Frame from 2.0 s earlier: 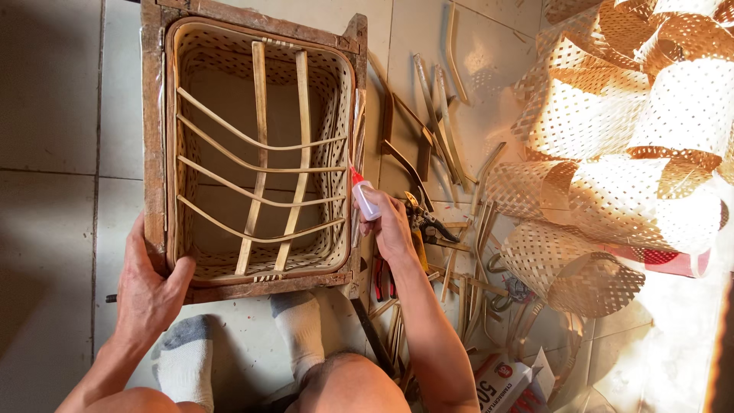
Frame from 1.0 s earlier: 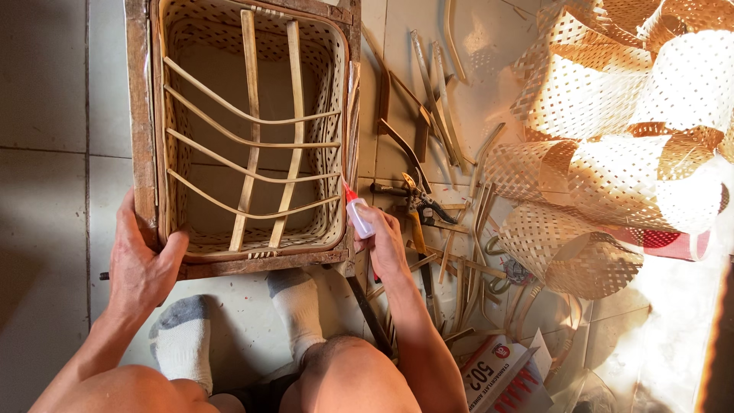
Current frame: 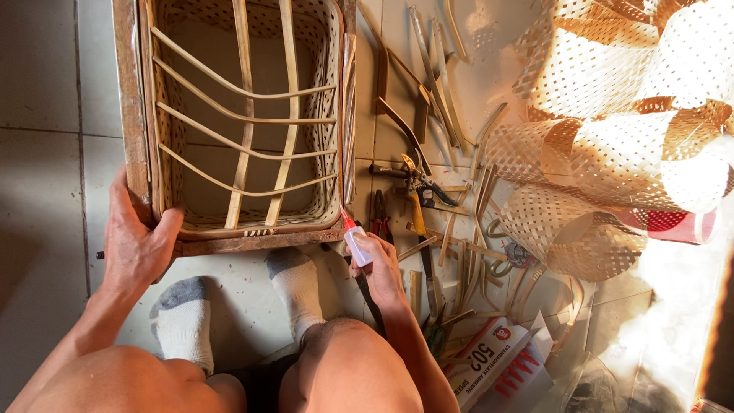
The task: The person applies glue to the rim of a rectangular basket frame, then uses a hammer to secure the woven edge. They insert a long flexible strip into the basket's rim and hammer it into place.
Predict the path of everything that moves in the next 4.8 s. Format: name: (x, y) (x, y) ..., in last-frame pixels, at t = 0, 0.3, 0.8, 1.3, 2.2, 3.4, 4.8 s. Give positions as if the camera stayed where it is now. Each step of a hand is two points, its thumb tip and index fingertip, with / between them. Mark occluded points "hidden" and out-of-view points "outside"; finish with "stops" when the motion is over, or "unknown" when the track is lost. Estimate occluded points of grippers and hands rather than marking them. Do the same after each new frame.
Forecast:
small white glue bottle with red nozzle: (357, 244) (356, 269) (354, 248) (349, 250) (305, 255) (273, 253) (217, 258)
left hand: (168, 213)/(126, 165) (173, 212)/(128, 162) (188, 247)/(129, 201) (186, 246)/(135, 202) (187, 250)/(138, 201) (186, 252)/(139, 202) (135, 238)/(142, 210)
right hand: (363, 237)/(350, 241) (361, 264)/(349, 268) (352, 260)/(358, 230) (351, 260)/(352, 235) (310, 265)/(304, 239) (280, 262)/(273, 239) (216, 267)/(224, 253)

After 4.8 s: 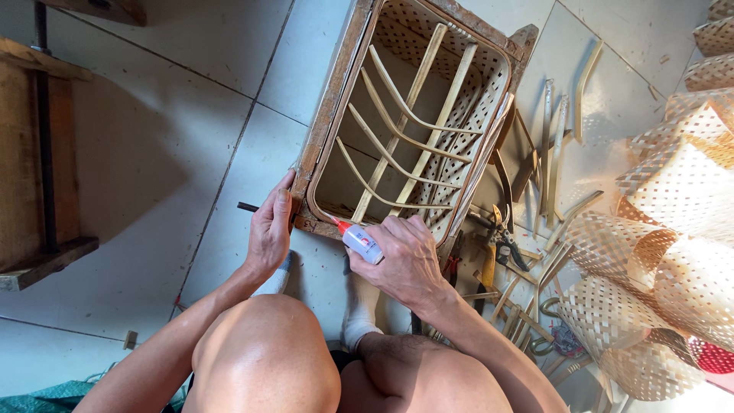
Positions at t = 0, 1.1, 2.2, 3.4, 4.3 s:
small white glue bottle with red nozzle: (359, 241) (336, 152) (353, 121) (373, 77) (402, 24)
right hand: (355, 248)/(367, 238) (348, 142)/(330, 132) (365, 112)/(349, 103) (383, 69)/(369, 57) (418, 12)/(403, 3)

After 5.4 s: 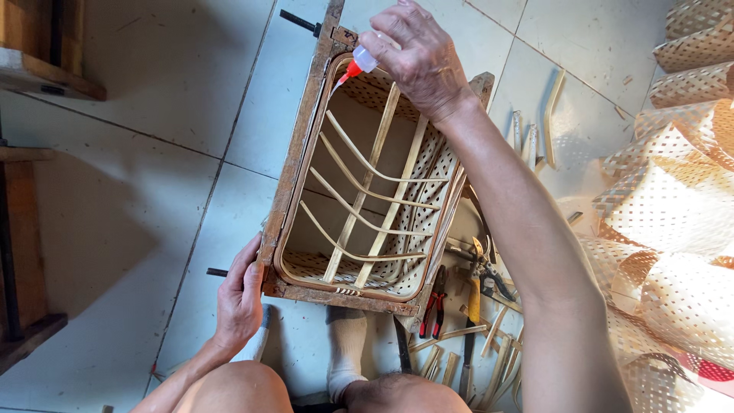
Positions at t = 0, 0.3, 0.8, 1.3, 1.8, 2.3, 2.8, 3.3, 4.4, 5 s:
small white glue bottle with red nozzle: (366, 57) (361, 51) (370, 28) (411, 80) (405, 79) (421, 91) (450, 99) (449, 103) (476, 114) (489, 191)
right hand: (378, 42)/(363, 39) (374, 39)/(362, 32) (385, 15)/(378, 14) (414, 95)/(419, 71) (408, 90)/(415, 70) (425, 106)/(429, 84) (451, 112)/(457, 92) (451, 110)/(456, 100) (478, 122)/(484, 113) (494, 195)/(479, 191)

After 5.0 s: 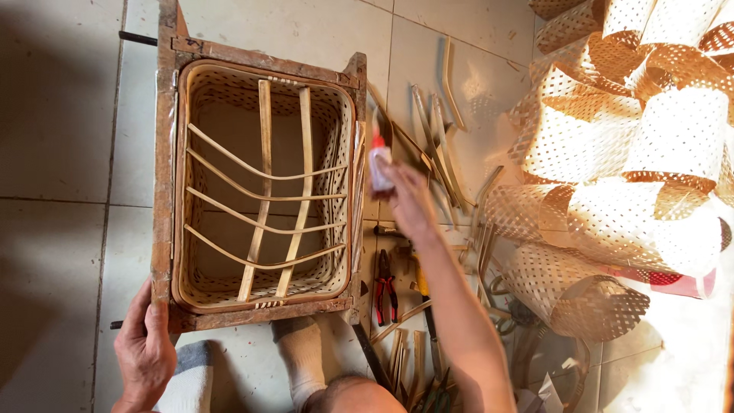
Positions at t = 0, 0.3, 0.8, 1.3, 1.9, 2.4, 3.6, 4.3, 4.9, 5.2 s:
small white glue bottle with red nozzle: (380, 165) (366, 176) (364, 172) (367, 163) (362, 226) (363, 258) (359, 321) (350, 312) (326, 317) (304, 319)
left hand: (158, 304)/(151, 278) (155, 308)/(148, 281) (153, 307)/(148, 284) (155, 306)/(148, 283) (156, 304)/(150, 279) (156, 305)/(149, 280) (202, 314)/(160, 267) (200, 314)/(164, 268) (203, 318)/(157, 267) (193, 327)/(163, 266)
right hand: (382, 167)/(374, 168) (374, 170)/(362, 175) (370, 165)/(358, 170) (371, 161)/(360, 168) (367, 221)/(355, 226) (368, 252)/(355, 256) (353, 332)/(363, 305) (355, 322)/(354, 298) (328, 327)/(327, 303) (307, 330)/(305, 305)

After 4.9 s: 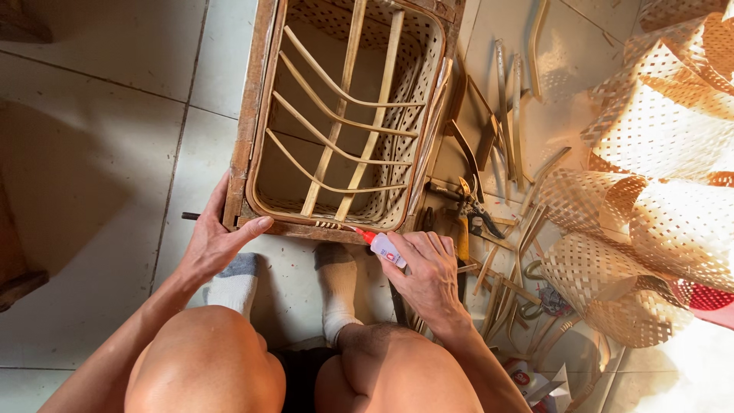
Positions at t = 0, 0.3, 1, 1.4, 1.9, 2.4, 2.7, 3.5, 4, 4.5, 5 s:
small white glue bottle with red nozzle: (385, 248) (364, 244) (337, 238) (324, 234) (309, 166) (259, 148) (256, 148) (289, 85) (284, 66) (298, 26) outside
left hand: (270, 222)/(233, 166) (262, 226)/(238, 166) (260, 229)/(236, 170) (260, 229)/(235, 171) (248, 210)/(229, 173) (244, 211)/(228, 176) (245, 211)/(229, 176) (244, 205)/(231, 177) stops
right hand: (384, 258)/(390, 234) (364, 256)/(369, 230) (339, 250)/(339, 223) (326, 246)/(326, 220) (324, 171)/(307, 146) (272, 141)/(249, 128) (270, 142)/(243, 130) (297, 78)/(279, 65) (293, 50)/(275, 44) (310, 16)/(291, 5) outside

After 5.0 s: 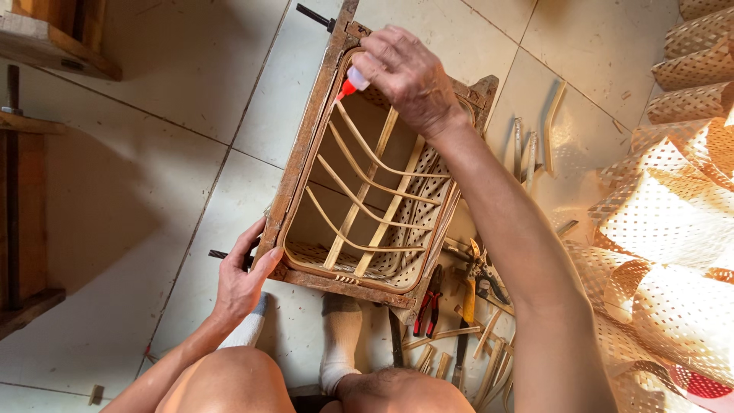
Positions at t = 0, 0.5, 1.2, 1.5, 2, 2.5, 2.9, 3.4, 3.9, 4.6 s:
small white glue bottle with red nozzle: (359, 77) (384, 56) (402, 41) (425, 81) (423, 86) (468, 193) (368, 180) (417, 138) (437, 252) (443, 211)
left hand: (277, 252)/(266, 220) (275, 249)/(265, 220) (276, 250)/(266, 220) (275, 249)/(266, 219) (275, 248)/(266, 218) (250, 203)/(260, 190) (252, 201)/(263, 188) (241, 188)/(259, 183) (298, 47)/(301, 63) (288, 52)/(294, 64)
right hand: (369, 59)/(357, 55) (387, 50)/(381, 40) (409, 39)/(407, 22) (424, 94)/(431, 70) (425, 99)/(430, 82) (457, 205)/(466, 189) (382, 185)/(373, 164) (406, 154)/(420, 130) (443, 255)/(428, 246) (454, 206)/(431, 213)

